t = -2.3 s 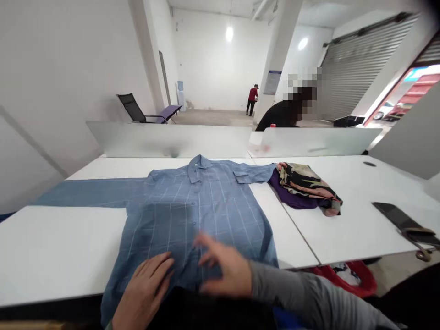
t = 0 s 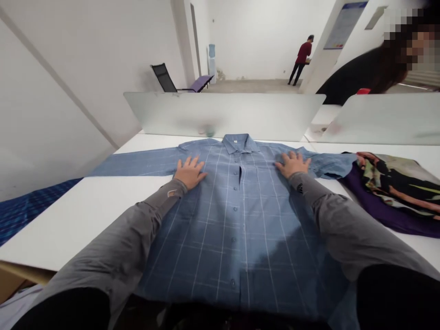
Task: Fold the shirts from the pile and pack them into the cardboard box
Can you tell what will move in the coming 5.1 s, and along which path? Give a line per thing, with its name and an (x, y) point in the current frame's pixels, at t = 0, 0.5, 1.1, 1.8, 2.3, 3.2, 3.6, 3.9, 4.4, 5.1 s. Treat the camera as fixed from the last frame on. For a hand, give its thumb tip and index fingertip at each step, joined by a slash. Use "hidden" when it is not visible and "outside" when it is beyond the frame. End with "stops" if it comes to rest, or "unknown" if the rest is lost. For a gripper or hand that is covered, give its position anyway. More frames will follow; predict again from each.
blue checked button-up shirt: (235, 206) (232, 204) (233, 208) (236, 208) (238, 213) stops
left hand: (206, 172)/(204, 162) (238, 183)/(237, 166) (235, 179)/(236, 170) (250, 284)/(256, 254) (209, 285)/(207, 253) (233, 313)/(234, 318) (223, 305)/(224, 311) (225, 312)/(223, 315) (221, 316)/(220, 319) (240, 315)/(244, 325)
right hand: (273, 160)/(278, 154) (243, 162)/(243, 156) (237, 183)/(237, 175) (282, 241)/(273, 219) (360, 309)/(347, 284) (256, 320)/(249, 290) (247, 301)/(251, 299) (252, 298)/(252, 306) (259, 329)/(238, 310) outside

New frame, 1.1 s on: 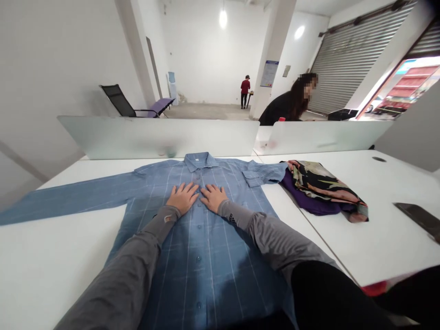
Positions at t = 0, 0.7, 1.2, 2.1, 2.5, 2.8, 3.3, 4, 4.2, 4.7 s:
left hand: (197, 195)/(198, 186) (215, 299)/(219, 266) (171, 319)/(169, 282) outside outside outside outside outside (191, 318)/(202, 311) (206, 312)/(212, 279)
right hand: (199, 199)/(199, 191) (241, 245)/(233, 226) (299, 284)/(289, 266) outside/(214, 306) (212, 319)/(216, 315) (217, 312)/(216, 322) outside outside outside outside/(214, 317)

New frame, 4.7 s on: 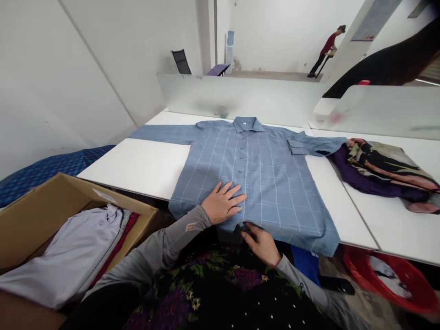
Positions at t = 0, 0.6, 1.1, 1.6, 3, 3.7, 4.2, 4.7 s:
left hand: (239, 210)/(246, 198) (240, 210)/(246, 196) (240, 211)/(244, 194) (208, 196)/(208, 188) (256, 167)/(254, 155) (257, 170)/(255, 160) (257, 169)/(255, 158) (230, 152)/(229, 149)
right hand: (243, 233)/(241, 224) (249, 234)/(238, 225) (233, 235)/(235, 240) (232, 240)/(233, 240) (321, 171)/(317, 170) unknown

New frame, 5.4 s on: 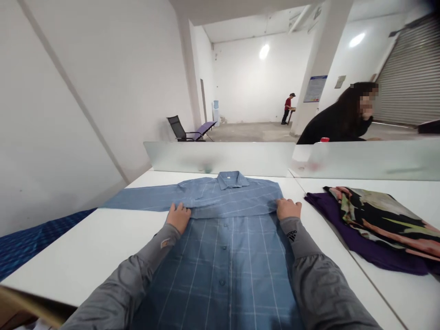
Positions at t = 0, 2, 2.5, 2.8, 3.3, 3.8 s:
left hand: (186, 212)/(189, 213) (217, 215)/(222, 206) (198, 206)/(192, 197) (191, 200)/(185, 198) (194, 190)/(191, 185) (198, 205)/(200, 198)
right hand: (282, 203)/(277, 205) (274, 194)/(270, 193) (272, 202)/(272, 193) (272, 197)/(274, 190) (259, 205)/(259, 198) (259, 205)/(259, 198)

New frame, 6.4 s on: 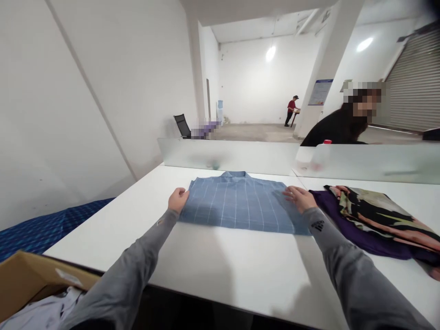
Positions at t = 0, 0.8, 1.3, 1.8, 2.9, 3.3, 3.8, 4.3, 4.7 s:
blue checked button-up shirt: (241, 204) (245, 244) (238, 239) (240, 238) (238, 243) (236, 242) (240, 245) (206, 232) (201, 238)
left hand: (193, 189)/(190, 189) (164, 278)/(183, 261) (188, 205)/(184, 211) (192, 201)/(192, 200) (188, 203)/(181, 206) (175, 223)/(170, 221) (253, 251)/(251, 229) (221, 299)/(224, 269) (179, 290)/(181, 283)
right hand: (289, 185)/(290, 189) (327, 311)/(302, 278) (249, 204)/(245, 200) (241, 200)/(240, 193) (237, 213)/(237, 202) (264, 218)/(262, 209) (304, 246)/(303, 245) (196, 207)/(196, 195) (201, 210)/(200, 207)

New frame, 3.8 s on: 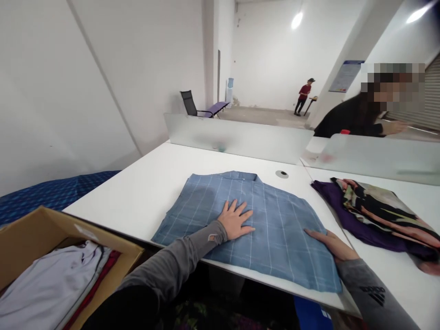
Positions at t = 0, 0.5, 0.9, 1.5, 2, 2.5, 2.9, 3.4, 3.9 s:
blue checked button-up shirt: (242, 223) (213, 207) (207, 213) (230, 232) (230, 232) (222, 227) (223, 227) (231, 225) (225, 235)
left hand: (254, 229)/(254, 210) (223, 263)/(227, 240) (187, 252)/(188, 247) (195, 238)/(184, 226) (194, 213)/(189, 215) (180, 206)/(176, 201) (203, 252)/(206, 231) (183, 250)/(184, 257) (181, 262)/(185, 254)
right hand: (305, 230)/(304, 230) (205, 184)/(204, 172) (208, 188)/(207, 185) (261, 215)/(263, 217) (249, 198)/(251, 201) (239, 195)/(237, 189) (240, 221)/(239, 208) unknown

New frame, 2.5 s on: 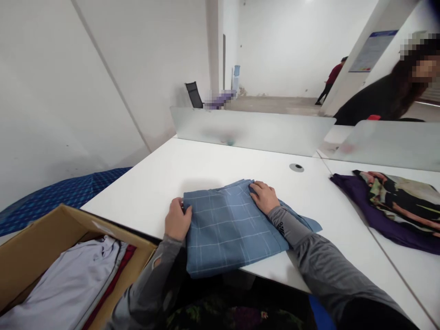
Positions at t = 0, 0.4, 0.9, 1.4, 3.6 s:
blue checked button-up shirt: (234, 226) (235, 226) (244, 225) (238, 235) hidden
left hand: (190, 204)/(185, 200) (216, 252)/(218, 230) (195, 251)/(196, 256) (194, 264)/(197, 254) (253, 200)/(250, 198)
right hand: (251, 192)/(249, 185) (253, 220)/(251, 205) unknown

